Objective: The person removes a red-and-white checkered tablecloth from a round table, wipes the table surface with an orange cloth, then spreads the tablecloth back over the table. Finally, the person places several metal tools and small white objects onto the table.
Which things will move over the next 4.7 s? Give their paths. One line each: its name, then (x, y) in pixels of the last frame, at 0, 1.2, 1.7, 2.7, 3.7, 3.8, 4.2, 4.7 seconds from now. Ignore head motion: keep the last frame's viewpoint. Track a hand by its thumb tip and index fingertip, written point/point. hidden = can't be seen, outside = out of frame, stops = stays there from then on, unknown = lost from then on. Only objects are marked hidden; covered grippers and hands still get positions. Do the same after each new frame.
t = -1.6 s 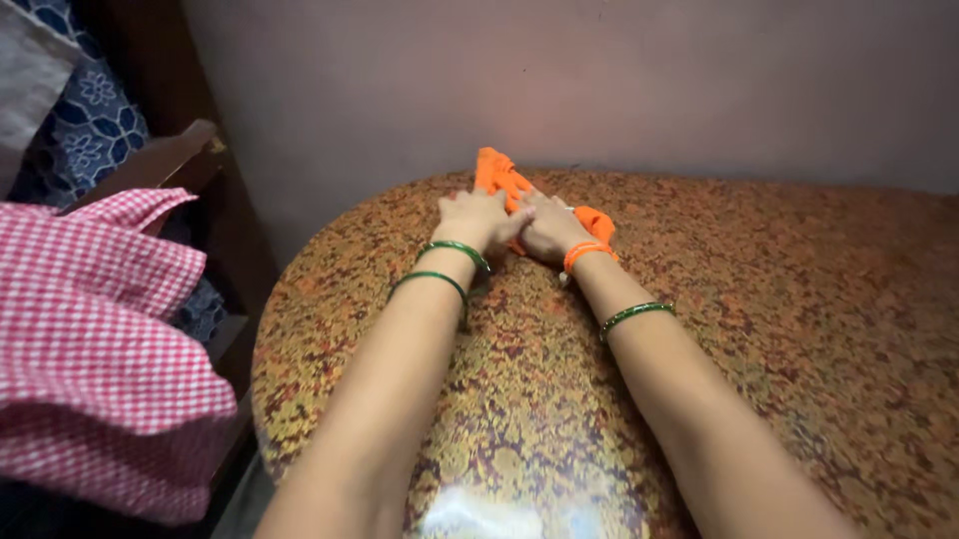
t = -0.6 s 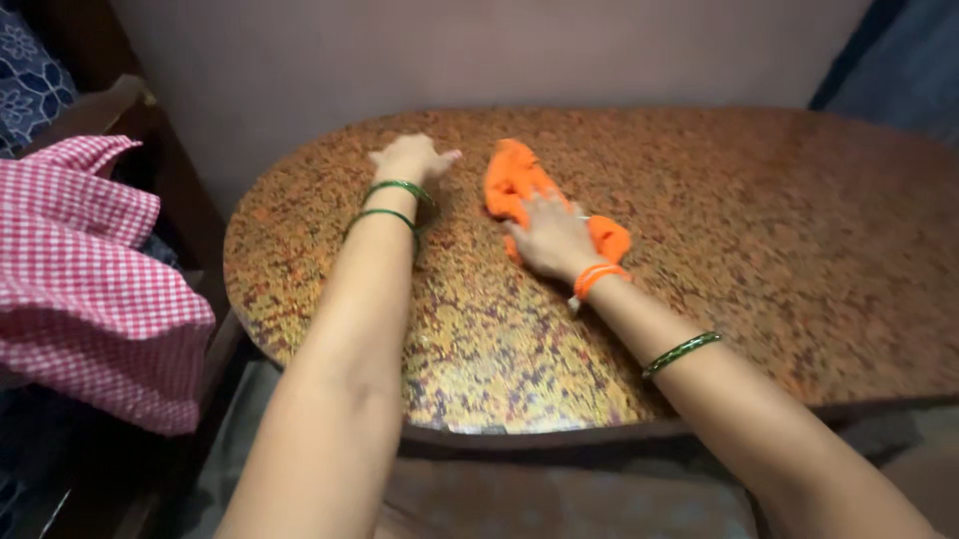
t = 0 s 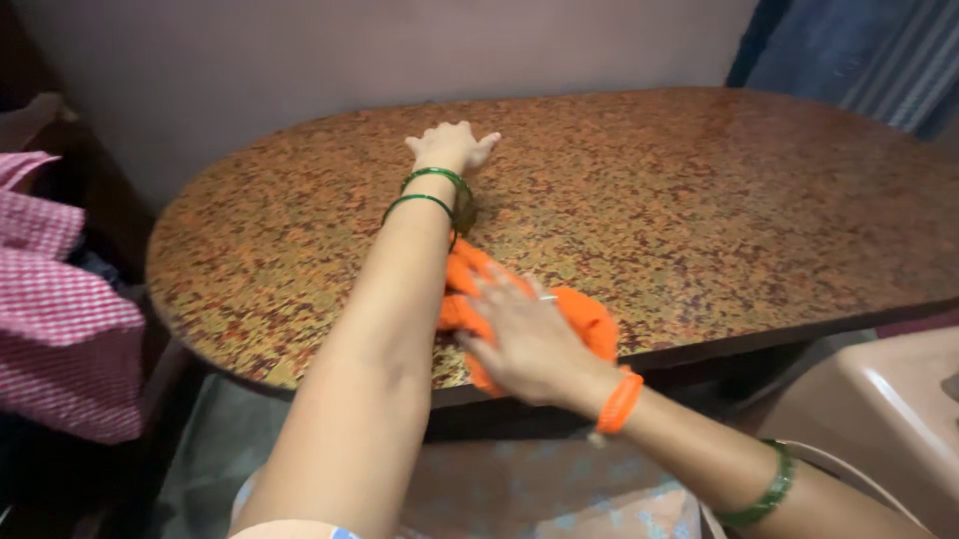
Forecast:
orange cloth: (517, 307) (539, 121) (616, 107) (651, 164) (796, 126) (829, 132) (907, 159) (952, 203)
left hand: (497, 136)/(464, 134) (518, 131)/(496, 123) (527, 134)/(511, 118) (611, 149)/(595, 136) (632, 143)/(611, 128) (629, 144)/(608, 128) (626, 145)/(605, 130) (634, 151)/(620, 145)
right hand: (462, 340)/(466, 288) (523, 139)/(530, 117) (592, 120)/(608, 108) (626, 184)/(644, 165) (768, 134)/(784, 130) (792, 141)/(811, 129) (868, 162)/(869, 154) (897, 200)/(926, 191)

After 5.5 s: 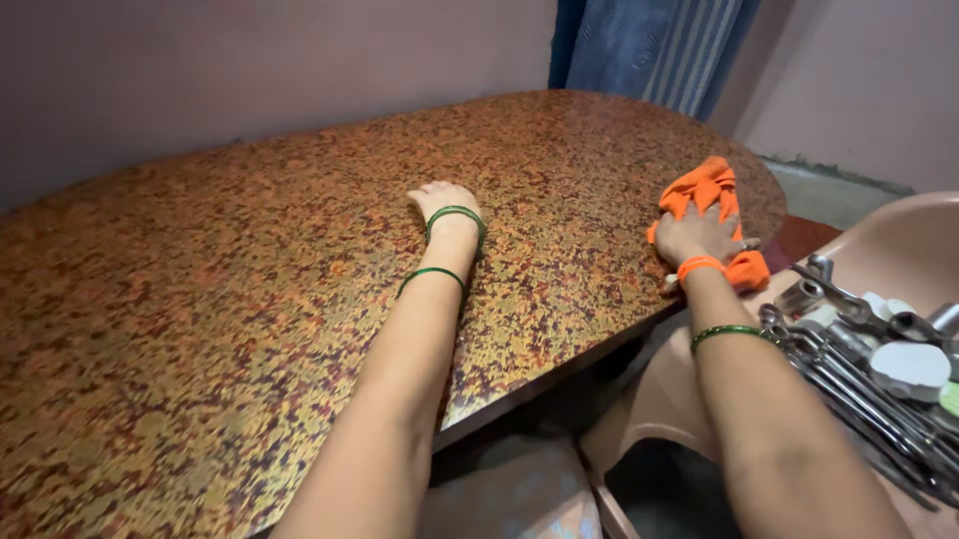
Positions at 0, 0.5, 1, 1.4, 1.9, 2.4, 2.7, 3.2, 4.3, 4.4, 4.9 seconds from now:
orange cloth: (709, 210) (618, 242) (590, 233) (718, 207) (793, 189) (756, 199) (651, 211) (387, 232) (8, 260) (79, 237) (543, 164)
left hand: (461, 195)/(445, 187) (449, 209)/(451, 202) (452, 225)/(424, 190) (540, 229)/(516, 193) (553, 194)/(530, 167) (559, 194)/(529, 161) (520, 207)/(495, 171) (292, 204)/(252, 184) outside outside (442, 104)/(423, 112)
right hand: (666, 216)/(692, 200) (573, 259)/(597, 234) (553, 250)/(579, 224) (670, 212)/(700, 199) (745, 188)/(783, 185) (710, 201)/(743, 190) (612, 224)/(637, 203) (346, 269)/(369, 231) (34, 188)/outside (94, 161)/(48, 162) (556, 118)/(522, 113)

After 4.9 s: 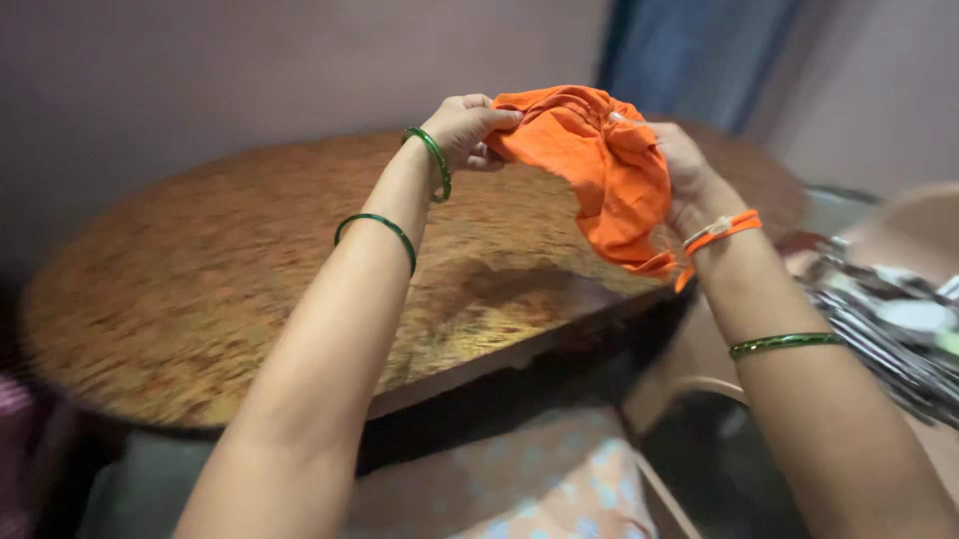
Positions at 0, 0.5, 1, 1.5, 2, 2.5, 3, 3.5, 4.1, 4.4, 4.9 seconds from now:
orange cloth: (599, 162) outside outside hidden hidden hidden hidden hidden hidden hidden hidden
red-and-white checkered tablecloth: (12, 427) (12, 427) (12, 427) (12, 427) (12, 427) outside outside (355, 88) (431, 224) (425, 229) (436, 164)
left hand: (521, 114)/(504, 120) (895, 217)/(878, 197) (798, 202)/(784, 184) (453, 139)/(417, 112) outside outside outside (270, 176)/(286, 153) (359, 158)/(329, 144) (354, 181)/(349, 169) (339, 19)/(353, 32)
right hand: (613, 125)/(585, 122) outside outside (439, 170)/(421, 132) outside outside outside (474, 92)/(456, 80) (471, 202)/(455, 152) (475, 177)/(464, 169) (564, 37)/(562, 39)

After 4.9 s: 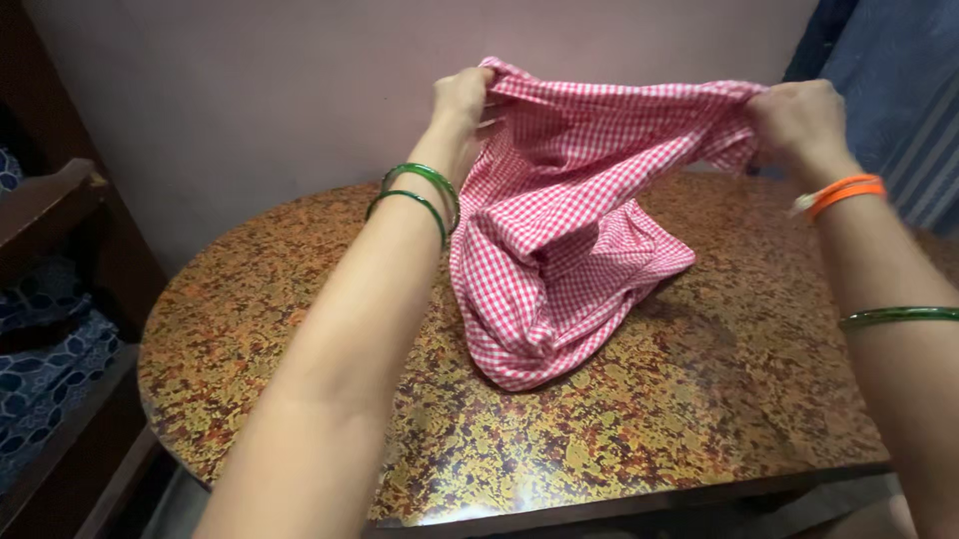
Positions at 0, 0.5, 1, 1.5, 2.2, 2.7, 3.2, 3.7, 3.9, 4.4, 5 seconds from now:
red-and-white checkered tablecloth: (562, 225) (536, 265) (479, 278) (550, 266) (563, 273) (545, 288) (512, 281) (506, 295) (548, 229) (521, 271) (537, 307)
left hand: (491, 67)/(503, 81) (494, 96)/(493, 83) (380, 215)/(383, 165) (401, 259)/(398, 249) (601, 159)/(585, 127) (507, 245)/(498, 248) (393, 186)/(379, 160) (385, 277)/(382, 257) (334, 214)/(324, 205) (266, 161)/(269, 138) (366, 271)/(358, 242)
right hand: (755, 98)/(749, 100) (619, 95)/(606, 82) (639, 261)/(649, 264) (842, 136)/(830, 149) (828, 8)/(787, 19) (846, 132)/(833, 141) (651, 275)/(691, 203) (615, 293)/(631, 275) (733, 197)/(756, 197) (832, 196)/(854, 201) (650, 273)/(638, 252)

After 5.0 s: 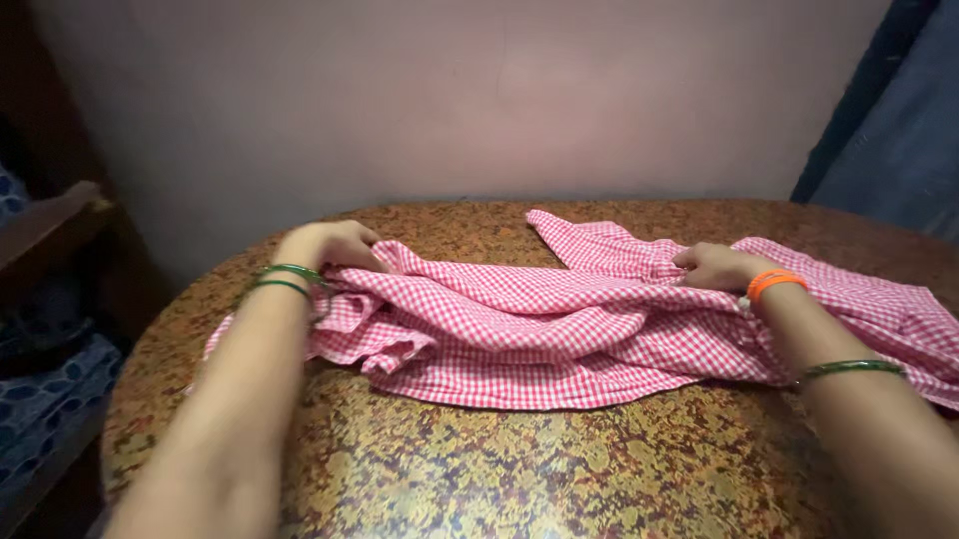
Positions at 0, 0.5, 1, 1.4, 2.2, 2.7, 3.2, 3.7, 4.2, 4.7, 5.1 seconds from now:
red-and-white checkered tablecloth: (562, 317) (596, 251) (588, 291) (574, 284) (585, 268) (528, 263) (508, 310) (471, 314) (451, 317) (538, 328) (550, 324)
left hand: (387, 277)/(380, 248) (410, 124)/(387, 81) (290, 240)/(281, 230) (329, 280)/(313, 295) (280, 251)/(257, 238) (240, 252)/(239, 249) (250, 243)/(243, 229) (246, 282)/(236, 242) (255, 268)/(243, 244) (403, 260)/(384, 239) (485, 242)/(470, 225)
right hand: (683, 284)/(671, 261) (875, 110)/(901, 99) (832, 239)/(839, 232) (847, 298)/(849, 290) (491, 291)/(491, 281) (292, 316)/(317, 303) (296, 289)/(313, 257) (248, 332)/(278, 276) outside/(80, 487) (514, 273)/(526, 250) (565, 235)/(569, 230)

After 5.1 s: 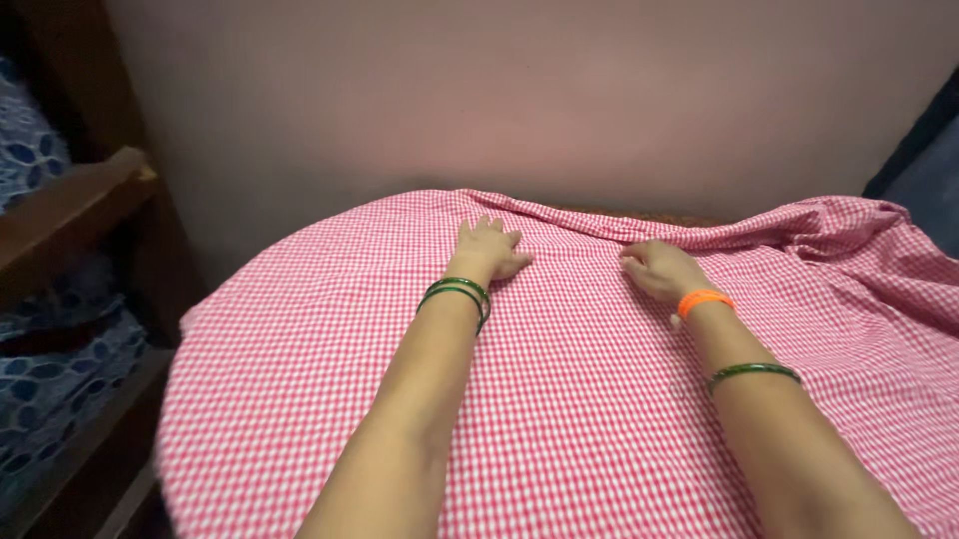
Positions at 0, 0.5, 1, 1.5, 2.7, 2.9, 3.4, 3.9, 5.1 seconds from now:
red-and-white checkered tablecloth: (599, 359) (563, 338) (550, 330) (562, 337) (562, 332) (562, 328) (586, 355) (626, 370) (639, 404)
left hand: (533, 258)/(515, 236) (561, 266)/(532, 215) (556, 268)/(534, 219) (553, 268)/(537, 227) (513, 201)/(502, 188) (515, 203)/(503, 194) (520, 219)/(495, 209) (537, 301)/(505, 267) (521, 358)/(503, 315)
right hand: (628, 259)/(629, 252) (603, 233)/(617, 216) (600, 209)/(607, 202) (600, 234)/(611, 217) (602, 211)/(608, 200) (593, 207)/(603, 200) (636, 232)/(646, 218) (879, 374)/(924, 364) (924, 450)/outside

